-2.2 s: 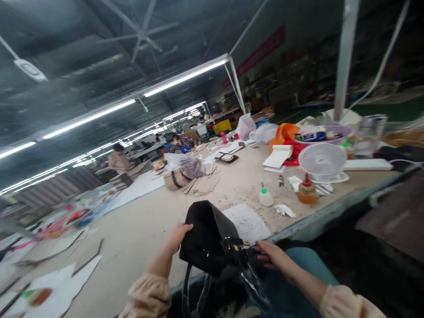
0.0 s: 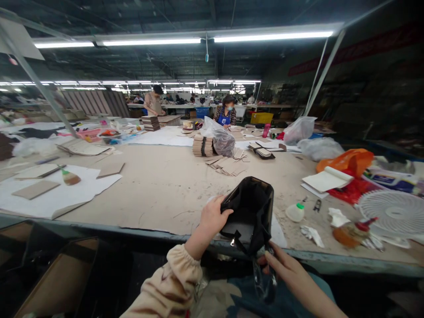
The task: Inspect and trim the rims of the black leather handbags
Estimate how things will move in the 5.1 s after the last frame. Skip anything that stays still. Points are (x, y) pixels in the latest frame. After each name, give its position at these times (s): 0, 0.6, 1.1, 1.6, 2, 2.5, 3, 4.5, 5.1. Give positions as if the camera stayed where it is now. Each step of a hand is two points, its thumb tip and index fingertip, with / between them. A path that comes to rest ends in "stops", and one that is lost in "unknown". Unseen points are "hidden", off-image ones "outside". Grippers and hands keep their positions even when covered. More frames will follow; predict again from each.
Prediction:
right hand: (267, 252)/(262, 238) (242, 204)/(237, 196) (236, 198)/(237, 200) (240, 203)/(230, 199) (239, 204)/(229, 202) (237, 205)/(231, 204) (237, 204)/(235, 207) (242, 200)/(243, 202) (241, 196)/(242, 198)

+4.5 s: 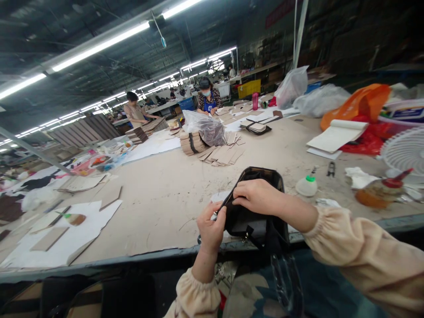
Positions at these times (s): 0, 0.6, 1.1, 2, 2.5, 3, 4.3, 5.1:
black leather handbag: (256, 213) (255, 212) (254, 212) (257, 209) (256, 208) (254, 207) (255, 211) (257, 226)
left hand: (224, 209)/(225, 207) (224, 209)/(226, 207) (224, 208)/(225, 206) (226, 202)/(226, 204) (227, 202)/(227, 205) (229, 209)/(226, 201) (232, 208)/(229, 200) (238, 198)/(243, 197)
right hand: (236, 201)/(239, 201) (234, 196)/(237, 197) (234, 195)/(232, 194) (239, 193)/(230, 186) (236, 191)/(232, 188) (237, 190)/(232, 188) (239, 191)/(235, 189) (246, 194)/(239, 185)

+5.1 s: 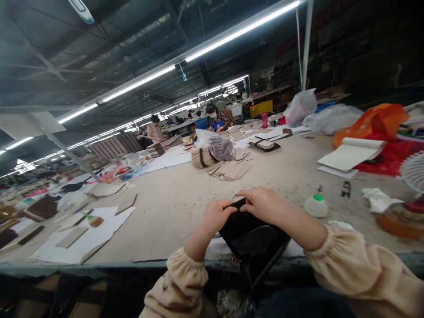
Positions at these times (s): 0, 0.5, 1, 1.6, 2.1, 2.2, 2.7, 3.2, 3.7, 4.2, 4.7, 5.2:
black leather handbag: (253, 238) (254, 232) (254, 233) (253, 232) (255, 230) stops
left hand: (235, 208)/(240, 209) (236, 205)/(238, 208) (236, 206)/(236, 208) (240, 201)/(239, 207) (238, 199)/(237, 205) (239, 199)/(237, 205) (238, 198)/(238, 201) (237, 197)/(240, 199) (239, 197)/(238, 204) (239, 197)/(238, 205) (240, 197)/(237, 205) (234, 202)/(234, 204)
right hand: (244, 205)/(238, 197) (250, 197)/(247, 193) (249, 196)/(249, 195) (249, 195)/(252, 196) (256, 192)/(253, 189) (255, 192)/(253, 189) (257, 197)/(256, 195) (259, 199)/(259, 201) (258, 191)/(262, 192) (258, 189)/(258, 188) (257, 190)/(260, 190) (259, 188)/(263, 190)

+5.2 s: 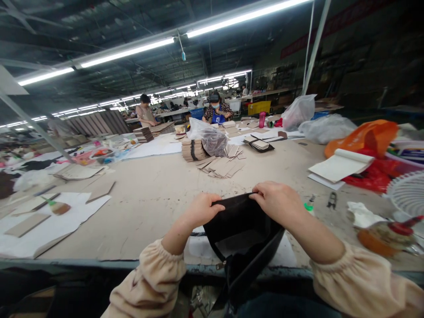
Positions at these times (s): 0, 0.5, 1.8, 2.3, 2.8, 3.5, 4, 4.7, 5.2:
black leather handbag: (244, 238) (244, 237) (243, 238) (242, 243) (244, 242) (249, 242) (234, 242) (234, 230) (231, 229)
left hand: (223, 207)/(222, 208) (229, 207)/(221, 208) (245, 193)/(242, 197) (251, 194)/(247, 194) (257, 193)/(254, 194) (254, 189)/(247, 190) (229, 185)/(225, 186) (198, 202)/(196, 210) (206, 195)/(200, 195)
right hand: (253, 194)/(256, 196) (251, 194)/(254, 196) (261, 196)/(259, 177) (282, 247)/(281, 222) (286, 270)/(286, 244) outside/(261, 285) (262, 312)/(268, 265) (285, 217)/(271, 202) (258, 213)/(255, 197)

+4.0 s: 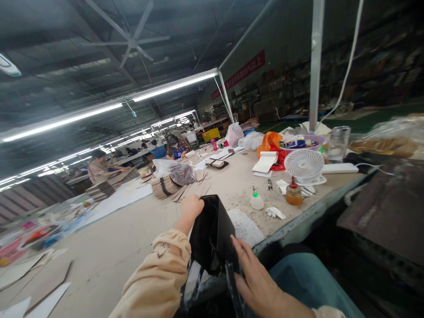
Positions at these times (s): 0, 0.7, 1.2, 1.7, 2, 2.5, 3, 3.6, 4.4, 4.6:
black leather handbag: (215, 240) (213, 234) (210, 232) (211, 222) stops
left hand: (200, 202)/(198, 204) (181, 225)/(181, 233) (185, 215)/(180, 218) (215, 208)/(210, 206) (212, 206)/(207, 209) (208, 204)/(206, 209) stops
right hand: (243, 274)/(234, 238) (241, 206)/(230, 202) (223, 211)/(219, 202) (220, 204)/(215, 200) (221, 204)/(216, 202) (218, 201)/(216, 203) (218, 200)/(218, 204) (221, 201)/(218, 197) (226, 190)/(231, 193) (223, 195)/(223, 195)

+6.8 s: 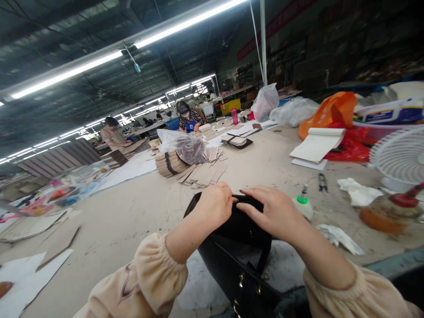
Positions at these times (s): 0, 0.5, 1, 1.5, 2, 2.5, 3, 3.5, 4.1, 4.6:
black leather handbag: (232, 249) (226, 245) (228, 244) (228, 244) (224, 246) (225, 250) (244, 248) (251, 248) (249, 249) (253, 252)
left hand: (235, 198)/(230, 203) (224, 201)/(217, 204) (222, 195)/(215, 198) (221, 194)/(215, 199) (220, 198)/(213, 204) (219, 206)/(215, 209) (227, 198)/(223, 202) (232, 194)/(226, 198) stops
right hand: (245, 203)/(240, 196) (244, 198)/(246, 202) (244, 197)/(247, 202) (242, 200)/(246, 201) (237, 200)/(242, 206) (230, 202)/(235, 207) (250, 201)/(254, 206) (254, 201)/(260, 208) (247, 206)/(249, 202) (242, 200)/(249, 206)

